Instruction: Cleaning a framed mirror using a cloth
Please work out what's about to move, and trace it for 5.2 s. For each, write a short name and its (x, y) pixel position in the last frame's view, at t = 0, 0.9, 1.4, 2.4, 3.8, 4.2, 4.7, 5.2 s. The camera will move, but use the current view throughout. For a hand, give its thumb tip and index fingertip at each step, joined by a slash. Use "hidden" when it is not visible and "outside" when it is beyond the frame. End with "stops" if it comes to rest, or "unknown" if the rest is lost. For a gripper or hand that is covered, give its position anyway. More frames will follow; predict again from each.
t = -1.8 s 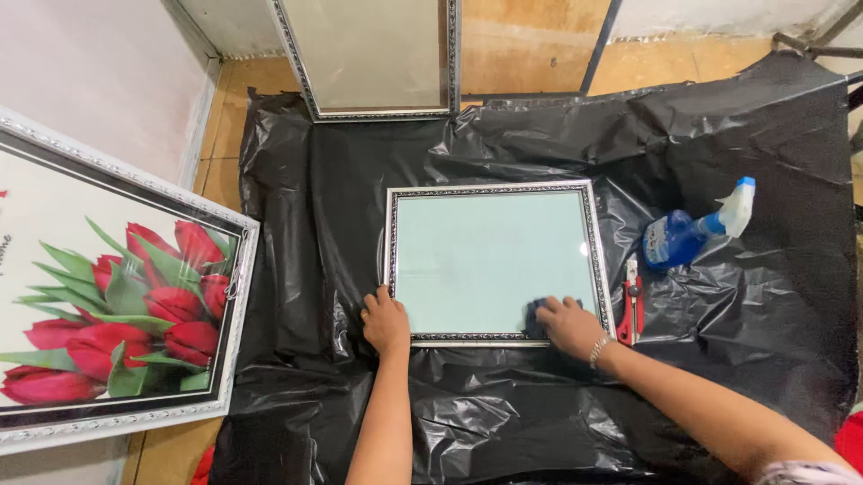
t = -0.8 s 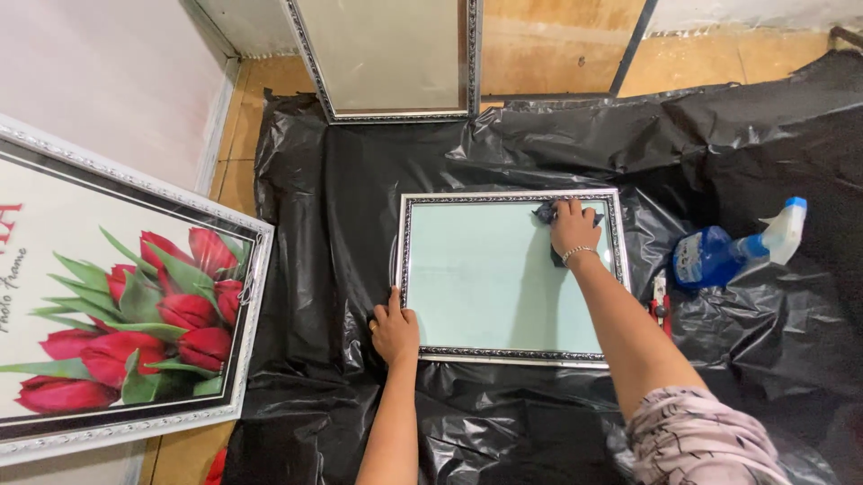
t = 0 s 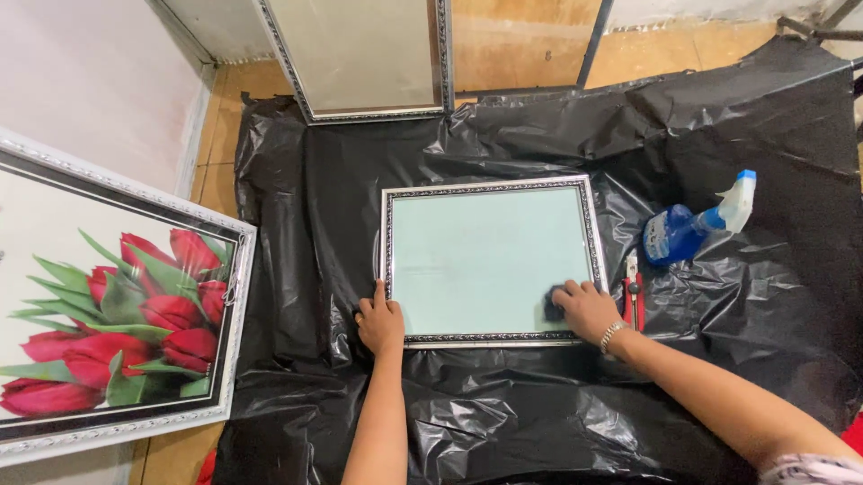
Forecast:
dark blue cloth: (557, 304) (556, 225) (567, 318) (559, 201) (498, 318) (425, 304) (476, 307) (580, 295)
right hand: (568, 308)/(559, 300) (559, 224)/(558, 219) (579, 321)/(576, 311) (563, 202)/(564, 203) (508, 321)/(500, 314) (414, 317)/(408, 311) (479, 317)/(470, 312) (590, 290)/(578, 289)

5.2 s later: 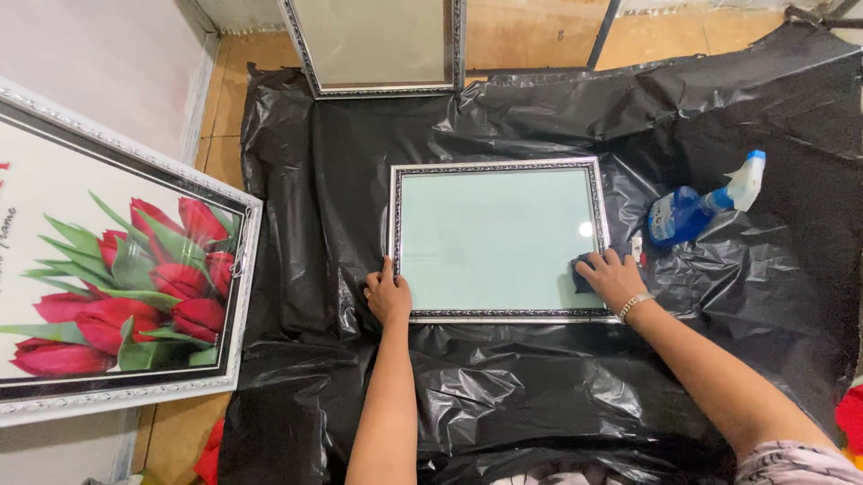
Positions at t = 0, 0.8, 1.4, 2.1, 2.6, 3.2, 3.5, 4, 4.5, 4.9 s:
dark blue cloth: (584, 273) (436, 259) (495, 250) (531, 234) (423, 240) (553, 214) (568, 218) (422, 216) (490, 210) (581, 201)
right hand: (594, 269)/(582, 267) (430, 259)/(426, 251) (497, 261)/(488, 250) (519, 246)/(531, 238) (411, 253)/(404, 238) (554, 223)/(552, 217) (570, 218)/(577, 212) (421, 230)/(414, 215) (491, 219)/(481, 206) (578, 210)/(581, 198)

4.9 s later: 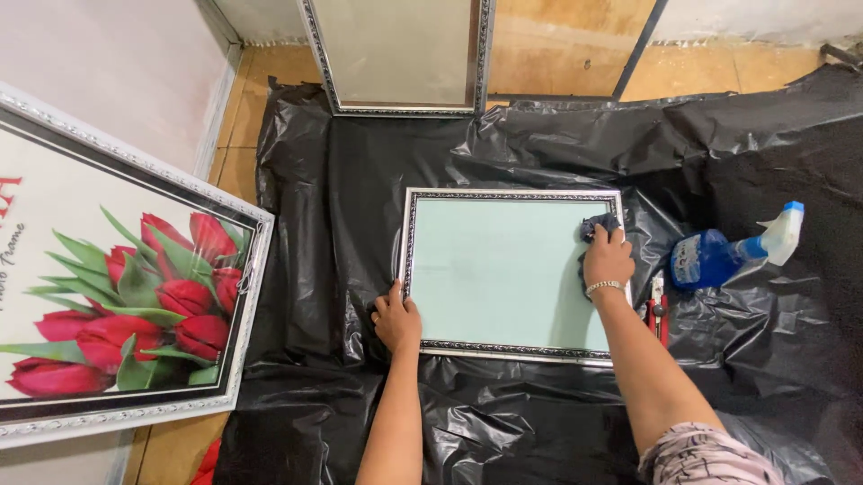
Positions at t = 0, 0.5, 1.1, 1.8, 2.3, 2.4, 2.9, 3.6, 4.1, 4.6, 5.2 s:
dark blue cloth: (597, 232) (493, 225) (459, 221) (592, 215) (510, 220) (489, 221) (431, 217) (594, 217) (520, 219) (428, 227) (587, 245)
right hand: (594, 241)/(598, 228) (487, 240)/(489, 221) (461, 233)/(452, 220) (591, 220)/(595, 212) (517, 214)/(517, 209) (492, 214)/(494, 208) (430, 224)/(419, 209) (595, 228)/(597, 211) (523, 222)/(521, 208) (426, 238)/(419, 225) (593, 247)/(586, 233)

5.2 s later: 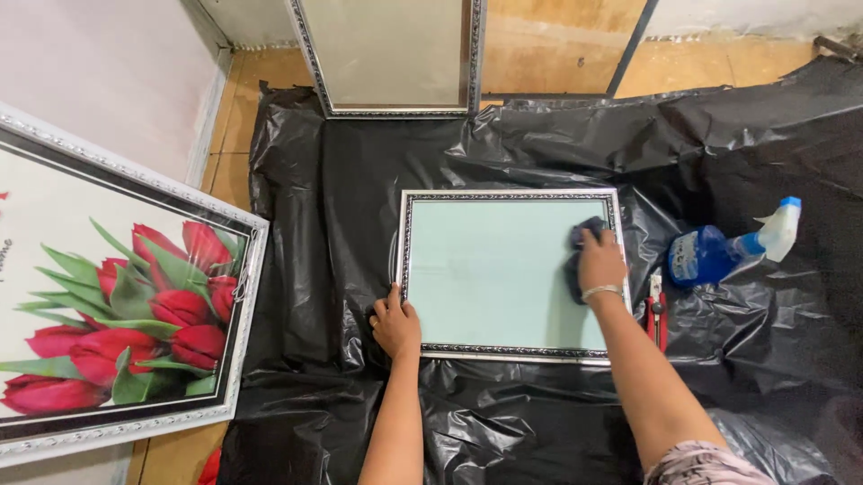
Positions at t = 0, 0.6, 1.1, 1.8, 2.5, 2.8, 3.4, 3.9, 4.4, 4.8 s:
dark blue cloth: (585, 245) (487, 246) (450, 269) (570, 270) (444, 286) (547, 282) (512, 279) (444, 296) (602, 290) (536, 292)
right hand: (591, 247)/(584, 233) (487, 263)/(486, 238) (456, 274)/(442, 259) (570, 276)/(577, 256) (448, 295)/(437, 275) (554, 289)/(542, 271) (512, 289)/(511, 270) (448, 303)/(436, 293) (614, 297)/(610, 294) (539, 297)/(537, 297)

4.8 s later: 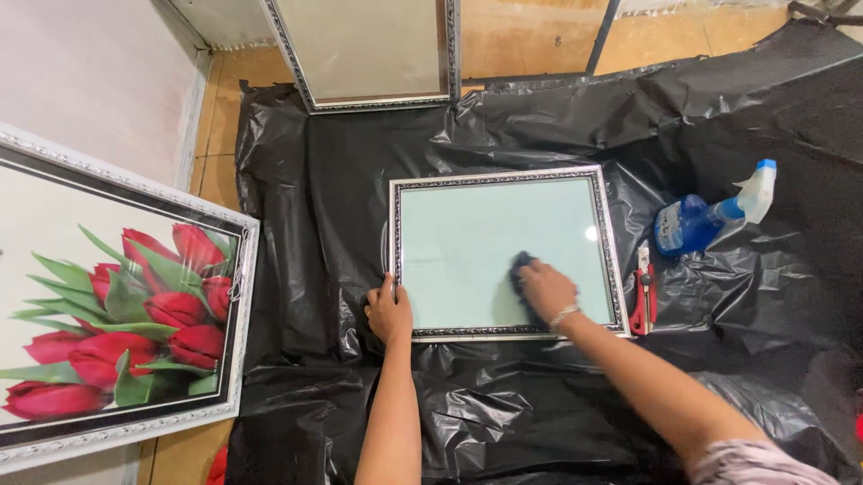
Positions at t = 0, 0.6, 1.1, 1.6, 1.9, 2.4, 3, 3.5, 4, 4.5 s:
dark blue cloth: (525, 275) (441, 289) (590, 280) (503, 290) (445, 294) (519, 296) (558, 301) (476, 312) (487, 303) (601, 298)
right hand: (528, 279)/(526, 279) (443, 298)/(442, 298) (596, 283)/(589, 283) (494, 296)/(490, 295) (417, 295)/(409, 289) (523, 301)/(513, 297) (551, 311)/(547, 311) (415, 308)/(415, 311) (481, 317)/(477, 316) (606, 309)/(605, 309)

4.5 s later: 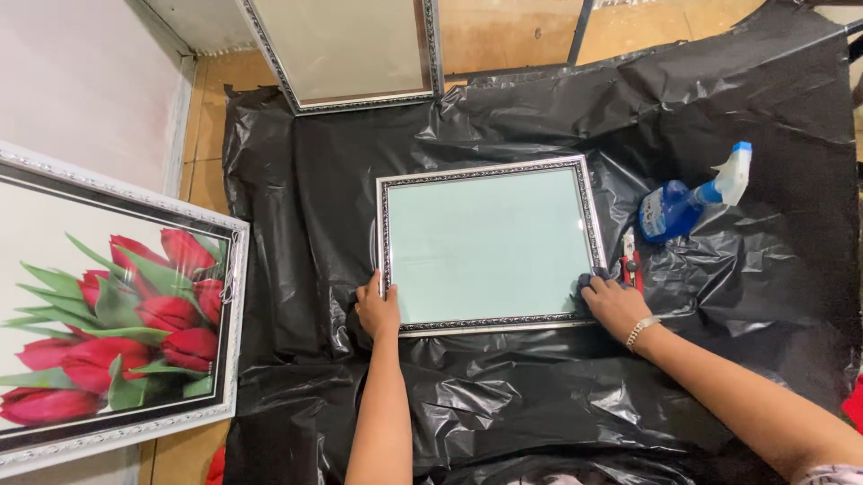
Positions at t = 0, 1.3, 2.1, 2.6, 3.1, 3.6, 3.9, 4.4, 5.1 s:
dark blue cloth: (588, 286) (561, 196) (485, 232) (472, 232) (461, 252) (460, 278) (466, 273) (534, 277) (537, 275)
left hand: (395, 287)/(379, 273) (393, 287)/(378, 273) (394, 290)/(379, 273) (390, 284)/(381, 272) (379, 278)/(379, 273) (376, 278)/(378, 273) (377, 280)/(379, 274) (383, 284)/(379, 274) (384, 283)/(379, 274)
right hand: (593, 296)/(593, 296) (564, 176)/(568, 176) (424, 201)/(422, 193) (404, 221)/(394, 205) (408, 273)/(397, 261) (409, 326)/(406, 322) (436, 320)/(427, 313) (542, 309)/(537, 306) (512, 304)/(512, 304)

